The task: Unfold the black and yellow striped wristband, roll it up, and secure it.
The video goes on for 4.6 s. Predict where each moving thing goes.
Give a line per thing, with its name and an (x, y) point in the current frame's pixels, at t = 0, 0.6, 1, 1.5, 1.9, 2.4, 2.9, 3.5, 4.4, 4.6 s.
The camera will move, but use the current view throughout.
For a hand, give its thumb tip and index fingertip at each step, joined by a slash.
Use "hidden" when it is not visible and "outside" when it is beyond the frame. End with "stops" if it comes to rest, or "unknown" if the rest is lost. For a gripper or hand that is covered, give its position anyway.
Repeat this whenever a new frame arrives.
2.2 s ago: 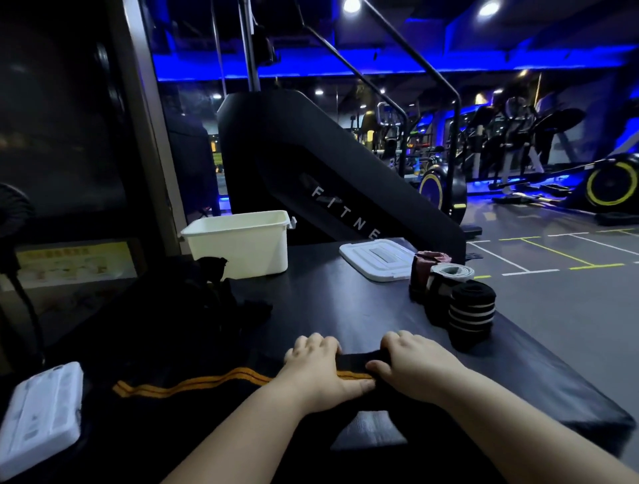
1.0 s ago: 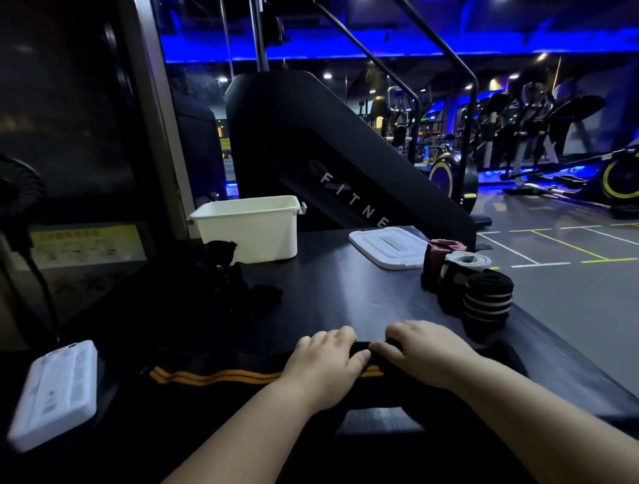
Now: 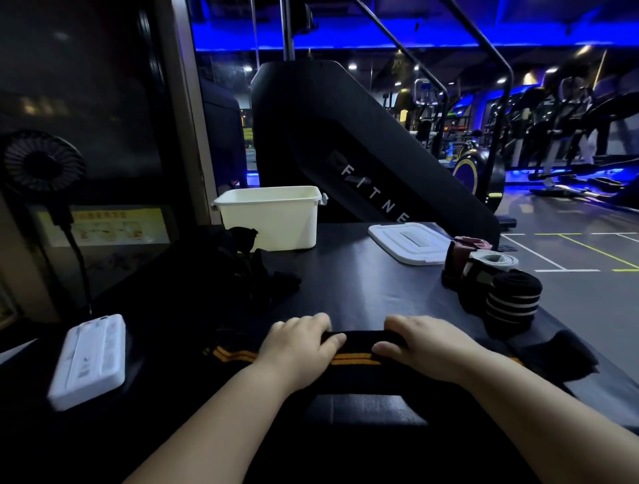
black wristband with yellow stripes: (384, 361) (396, 359) (408, 358) (422, 343) (405, 330) (412, 332) (390, 315) (370, 301) (378, 308) (381, 312)
left hand: (343, 330)/(327, 335) (322, 330)/(308, 335) (317, 323)/(292, 341) (366, 319)/(354, 312) (383, 311)/(368, 299) (378, 314)/(366, 301) (368, 287)/(364, 285) (362, 283)/(358, 274) (374, 340)/(383, 332) (374, 347)/(388, 348)
right hand: (370, 345)/(389, 336) (333, 346)/(351, 333) (372, 346)/(395, 335) (406, 324)/(434, 333) (397, 292)/(408, 300) (399, 309)/(419, 317) (383, 292)/(406, 301) (371, 268)/(383, 276) (407, 355)/(400, 347) (416, 374)/(399, 367)

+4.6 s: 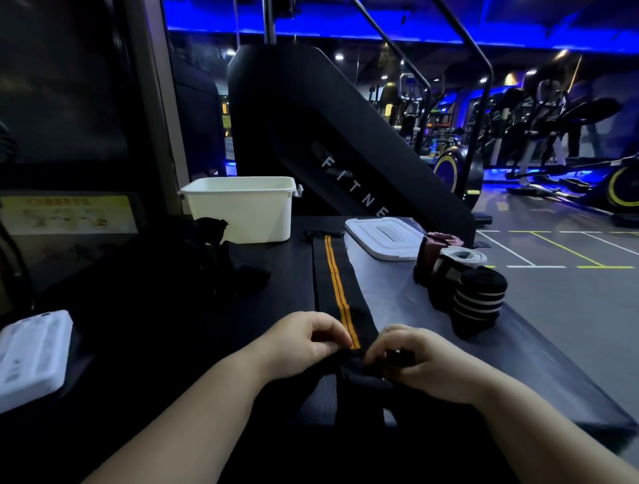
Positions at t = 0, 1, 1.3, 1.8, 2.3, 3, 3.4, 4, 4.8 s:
black wristband with yellow stripes: (345, 309) (346, 314) (344, 311) (345, 313) (344, 314) (343, 308) (342, 305) (340, 296) (341, 299)
left hand: (338, 345)/(351, 346) (357, 377)/(361, 364) (353, 362)/(360, 355) (355, 361)/(349, 364) (352, 361)/(358, 360) (357, 344)/(336, 333) (354, 335)/(338, 336) (352, 336)/(351, 333) (347, 354)/(346, 328)
right hand: (379, 372)/(361, 365) (367, 362)/(383, 376) (365, 363)/(370, 364) (364, 373)/(371, 367) (366, 383)/(374, 376) (366, 355)/(366, 344) (364, 359)/(357, 347) (365, 338)/(355, 329) (357, 337)/(351, 325)

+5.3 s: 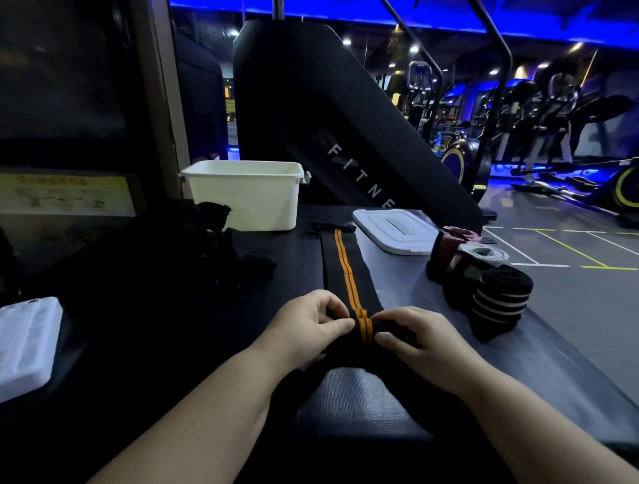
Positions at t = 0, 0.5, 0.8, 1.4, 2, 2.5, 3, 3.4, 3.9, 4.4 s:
black wristband with yellow stripes: (354, 294) (354, 295) (354, 293) (354, 296) (359, 301) (361, 303) (359, 303) (358, 305) (359, 314) (358, 315)
left hand: (353, 321)/(348, 317) (358, 333)/(351, 324) (357, 323)/(349, 330) (359, 321)/(359, 319) (356, 326)/(363, 314) (355, 310)/(352, 328) (357, 351)/(354, 313) (355, 332)/(355, 313) (363, 339)/(359, 318) (361, 329)/(360, 321)
right hand: (376, 339)/(367, 322) (373, 329)/(369, 319) (372, 348)/(369, 322) (369, 345)/(368, 327) (373, 344)/(372, 320) (374, 334)/(375, 319) (374, 343)/(367, 308) (376, 341)/(372, 312) (383, 326)/(374, 326) (380, 289)/(381, 300)

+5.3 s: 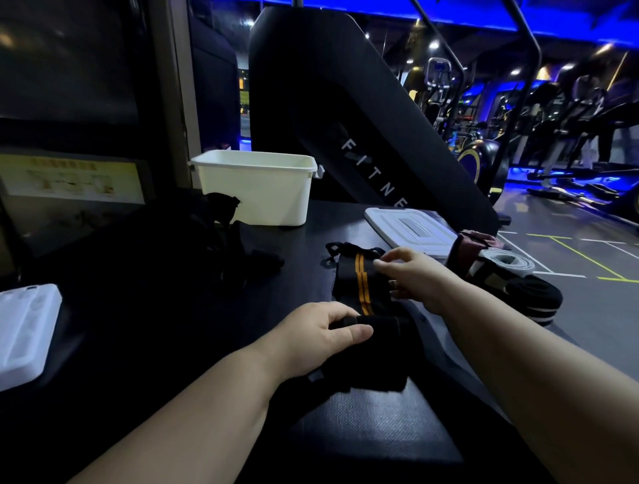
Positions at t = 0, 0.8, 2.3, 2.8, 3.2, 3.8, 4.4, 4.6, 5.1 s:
black wristband with yellow stripes: (367, 317) (372, 316) (374, 308) (370, 307) (369, 298) (370, 295) stops
left hand: (370, 328)/(368, 327) (371, 318)/(367, 328) (374, 303)/(354, 307) (373, 299)/(364, 302) (368, 304)/(362, 297) (364, 276)/(351, 283) (366, 297)/(359, 281) (360, 318)/(357, 279) (362, 287)/(359, 279)
right hand: (370, 262)/(377, 264) (373, 281)/(372, 264) (393, 314)/(385, 301) (384, 335)/(387, 304) (379, 317)/(385, 298) (380, 303)/(384, 296) (378, 291)/(380, 287) (378, 293)/(377, 272) (380, 319)/(379, 284)

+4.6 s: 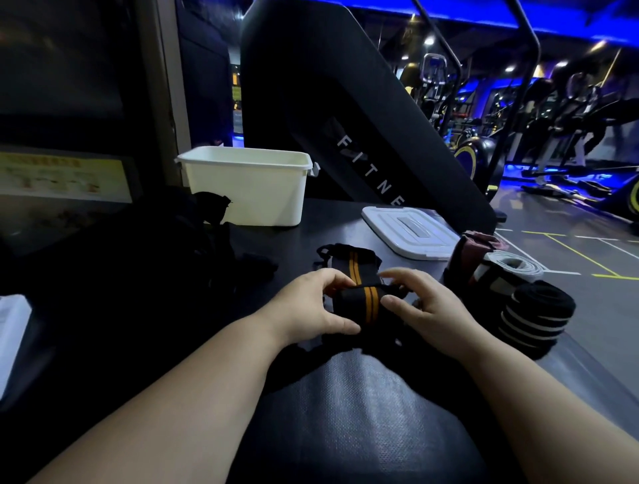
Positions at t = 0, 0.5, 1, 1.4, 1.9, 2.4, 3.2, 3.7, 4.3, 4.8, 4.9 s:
black wristband with yellow stripes: (364, 297) (369, 297) (371, 292) (371, 296) (370, 303) (367, 293) (370, 274) (366, 278) (367, 287) (375, 293) (374, 294)
left hand: (359, 327)/(355, 285) (361, 294)/(358, 284) (365, 298)/(364, 280) (367, 294)/(359, 267) (365, 283)/(363, 281) (365, 293)/(353, 273) (366, 277)/(347, 277) (370, 290)/(355, 241) (382, 305)/(367, 256) (384, 323)/(376, 268) (383, 325)/(379, 271)
right hand: (378, 300)/(377, 277) (380, 328)/(379, 290) (379, 305)/(380, 285) (377, 314)/(378, 285) (372, 334)/(374, 286) (368, 320)/(372, 276) (374, 285)/(390, 284) (367, 312)/(373, 266) (387, 270)/(369, 275) (401, 257)/(390, 268) (394, 261)/(383, 268)

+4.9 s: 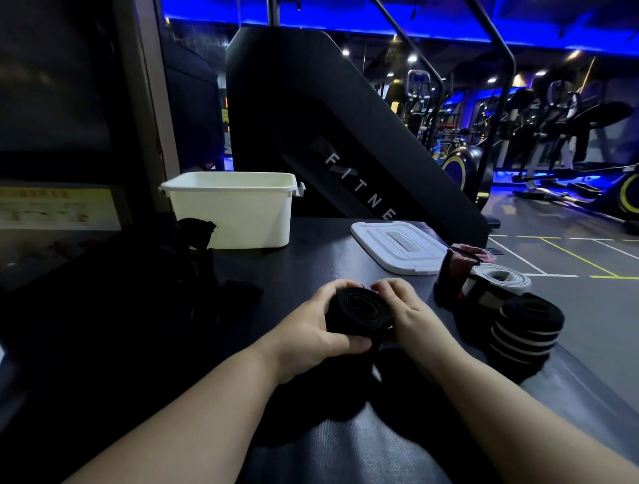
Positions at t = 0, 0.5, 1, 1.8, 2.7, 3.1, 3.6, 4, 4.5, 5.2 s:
black wristband with yellow stripes: (358, 316) (360, 322) (360, 324) (360, 325) (348, 314) (347, 310) (337, 300) (338, 308) (336, 299) (336, 302)
left hand: (367, 349)/(362, 293) (362, 352)/(365, 299) (362, 351)/(354, 280) (367, 355)/(368, 296) (366, 341)/(350, 290) (363, 330)/(348, 281) (355, 315)/(330, 266) (351, 336)/(349, 284) (341, 311)/(332, 276) (347, 314)/(338, 280)
right hand: (377, 281)/(367, 288) (368, 293)/(367, 291) (376, 285)/(374, 291) (373, 295)/(384, 309) (365, 313)/(378, 319) (364, 303)/(377, 314) (352, 308)/(358, 317) (352, 308)/(360, 320) (354, 316)/(354, 318) (353, 321)/(355, 319)

